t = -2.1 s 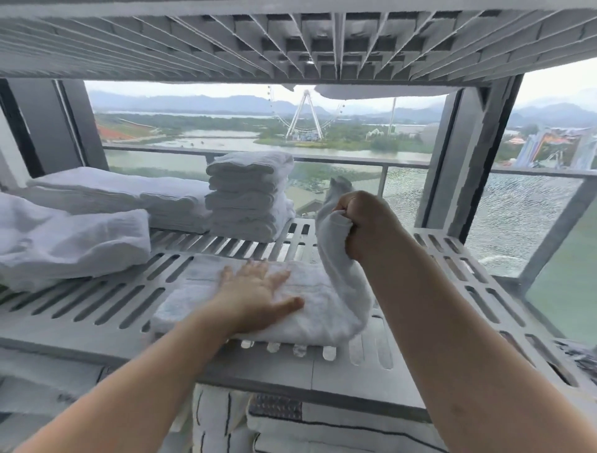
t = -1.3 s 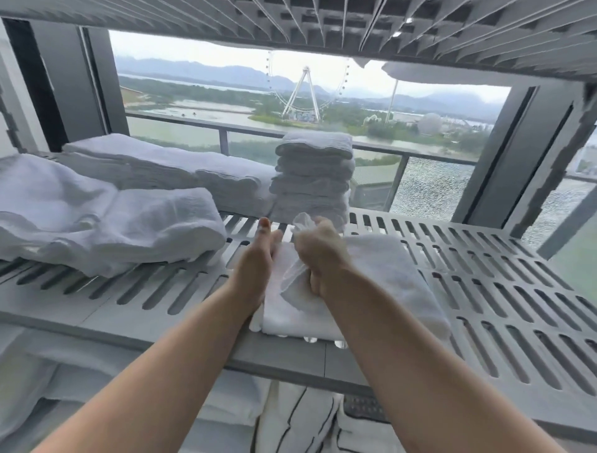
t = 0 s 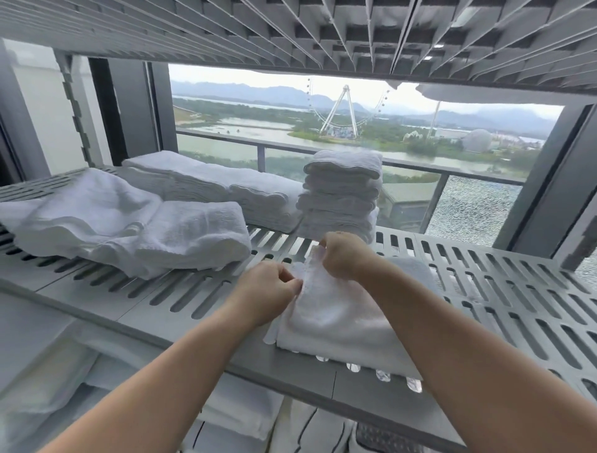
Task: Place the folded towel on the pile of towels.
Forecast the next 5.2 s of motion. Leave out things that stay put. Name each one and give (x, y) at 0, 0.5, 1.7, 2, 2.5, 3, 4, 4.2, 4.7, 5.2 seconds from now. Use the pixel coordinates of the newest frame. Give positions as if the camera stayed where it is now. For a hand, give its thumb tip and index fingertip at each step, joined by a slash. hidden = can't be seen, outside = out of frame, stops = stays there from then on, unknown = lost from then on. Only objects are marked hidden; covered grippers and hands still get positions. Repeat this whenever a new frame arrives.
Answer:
white towel: (345, 308) (343, 306) (355, 308) (348, 314) (345, 308) (363, 314) (350, 317) (348, 315) (343, 322) (326, 335)
left hand: (299, 279)/(286, 292) (300, 279)/(288, 296) (300, 345)/(301, 289) (299, 333)/(299, 294) (305, 303)/(295, 267) (344, 285)/(342, 262) (347, 266)/(342, 270) (344, 266)/(338, 265) (286, 289)/(291, 283) (289, 319)/(290, 276)
right hand: (330, 252)/(325, 248) (331, 244)/(327, 248) (304, 279)/(309, 280) (298, 276)/(304, 284) (338, 248)/(315, 249) (362, 269)/(359, 263) (380, 280)/(381, 287) (355, 291)/(367, 286) (380, 322)/(388, 317) (371, 362)/(389, 334)

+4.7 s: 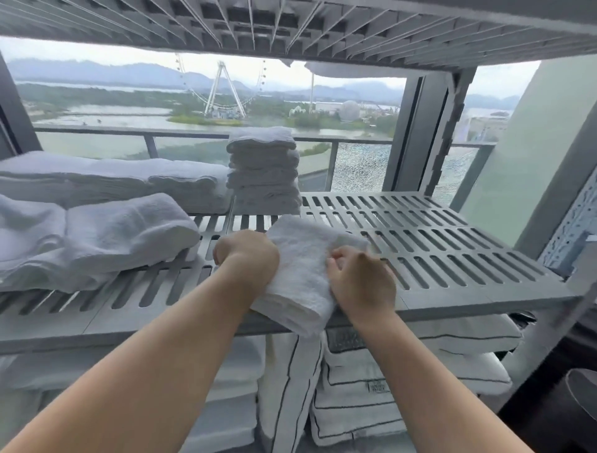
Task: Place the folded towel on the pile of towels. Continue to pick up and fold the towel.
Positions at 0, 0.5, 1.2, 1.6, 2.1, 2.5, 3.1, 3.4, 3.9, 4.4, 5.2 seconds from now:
white towel: (303, 266) (295, 276) (267, 252) (174, 192) (158, 158) (178, 140) (187, 153) stops
white towel: (126, 235) (126, 235) (126, 235) (126, 235) (126, 235) (126, 235) (126, 235) (126, 235) (126, 235) (126, 235) (114, 241)
left hand: (248, 256)/(248, 252) (265, 273)/(252, 241) (246, 254)/(239, 217) (135, 181)/(131, 156) (126, 155)/(129, 131) (155, 135)/(156, 122) (164, 153)/(169, 149) (175, 160)/(172, 153) (175, 188)/(173, 152) (170, 183)/(169, 153) (138, 199)/(144, 201)
right hand: (332, 254)/(335, 250) (334, 283)/(339, 261) (291, 259)/(317, 214) (199, 196)/(226, 157) (176, 163)/(199, 133) (193, 139)/(207, 115) (205, 156)/(202, 148) (204, 157)/(204, 156) (204, 184)/(201, 164) (208, 175)/(193, 159) (157, 199)/(180, 209)

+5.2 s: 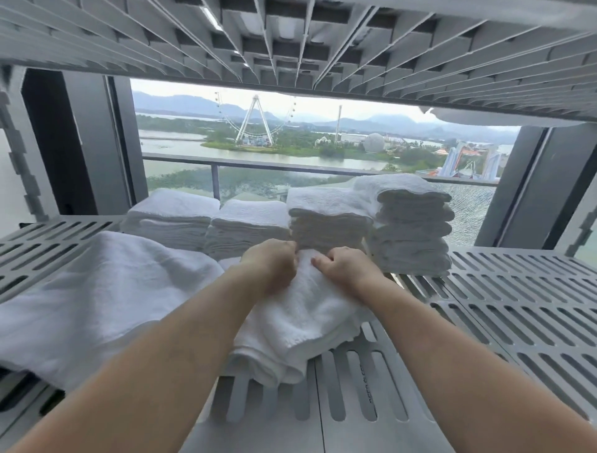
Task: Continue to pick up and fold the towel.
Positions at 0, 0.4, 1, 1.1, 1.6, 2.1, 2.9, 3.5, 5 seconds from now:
white towel: (294, 313) (293, 321) (384, 316) (423, 322) (554, 370) (570, 369) (497, 322) (535, 338) outside
left hand: (294, 254)/(290, 254) (297, 266)/(272, 257) (346, 292)/(345, 291) (379, 294)/(374, 295) (508, 336)/(479, 328) (499, 330)/(475, 318) (451, 295)/(447, 295) (494, 326)/(486, 325) outside/(568, 414)
right hand: (314, 256)/(328, 266) (323, 268)/(335, 271) (445, 288)/(425, 283) (478, 295)/(455, 282) outside (569, 328)/(547, 320) (521, 316)/(505, 300) (531, 320)/(513, 286) outside/(596, 409)

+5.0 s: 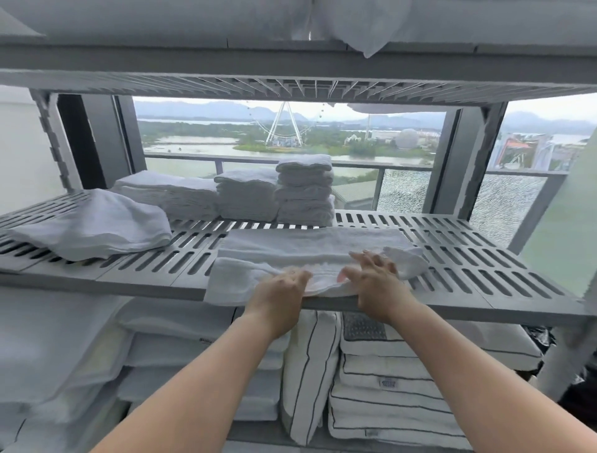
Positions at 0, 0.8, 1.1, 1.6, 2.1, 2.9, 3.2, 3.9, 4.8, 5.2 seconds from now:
white towel: (312, 262) (315, 268) (314, 274) (326, 271) (332, 273) (328, 276) (330, 275) (334, 273) (330, 265) (328, 257)
left hand: (287, 289)/(307, 271) (247, 299)/(265, 293) (289, 312)/(295, 290) (386, 298)/(382, 292) (387, 299)/(380, 302) (411, 321)/(401, 300) (402, 306)/(404, 298) (393, 294)/(400, 295) (288, 288)/(302, 283) (285, 265)/(289, 267)
right hand: (365, 290)/(339, 277) (414, 301)/(411, 299) (425, 313)/(409, 296) (431, 304)/(419, 296) (450, 303)/(431, 296) (439, 332)/(446, 313) (437, 313)/(448, 311) (443, 296)/(438, 290) (442, 292)/(432, 288) (445, 271)/(437, 267)

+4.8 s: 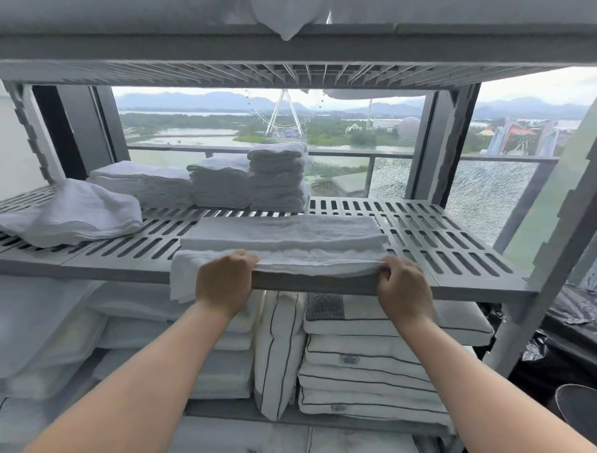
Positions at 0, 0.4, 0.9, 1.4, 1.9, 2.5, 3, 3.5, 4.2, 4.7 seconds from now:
white towel: (282, 247) (279, 239) (304, 224) (300, 234) (293, 231) (287, 228) (276, 227) (283, 227) (277, 228) (284, 226)
left hand: (239, 268)/(255, 264) (237, 247)/(242, 249) (254, 201)/(250, 206) (255, 212)/(248, 217) (235, 209)/(242, 212) (238, 202)/(242, 205) (325, 200)/(319, 208) (338, 221)/(325, 211) (308, 220)/(304, 210) (308, 217)/(307, 220)
right hand: (388, 271)/(381, 268) (391, 250)/(385, 247) (374, 207)/(374, 216) (353, 214)/(356, 218) (361, 209)/(358, 212) (364, 206)/(360, 208) (360, 209)/(368, 204) (368, 208)/(373, 204) (323, 219)/(339, 211) (363, 217)/(370, 217)

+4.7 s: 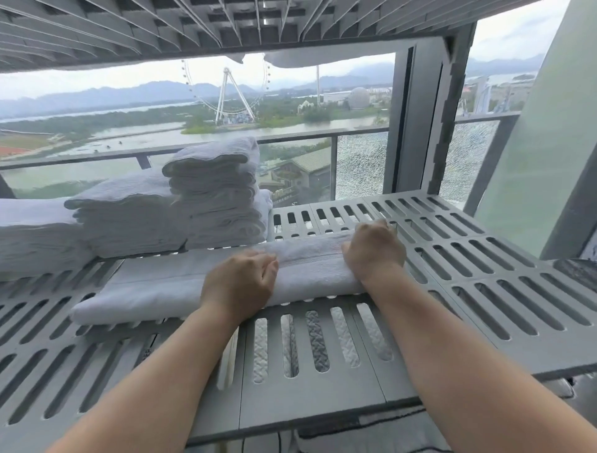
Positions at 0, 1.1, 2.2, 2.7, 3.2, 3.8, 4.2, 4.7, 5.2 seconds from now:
white towel: (238, 278) (251, 270) (145, 292) (160, 287) (170, 288) (167, 299) (162, 298) (151, 318) (89, 329)
left hand: (272, 260)/(273, 261) (230, 269)/(223, 257) (70, 247)/(120, 261) (102, 276)/(119, 250) (102, 284)/(131, 268) (132, 262)/(143, 254) (130, 277)/(139, 270) (95, 319)/(119, 272) (37, 357)/(42, 305)
right hand: (354, 241)/(363, 238) (324, 204)/(317, 217) (129, 261)/(129, 268) (135, 250)/(134, 262) (146, 268)/(156, 253) (145, 281)/(160, 267) (171, 268)/(183, 282) (183, 276)/(228, 272) (109, 337)/(152, 261)

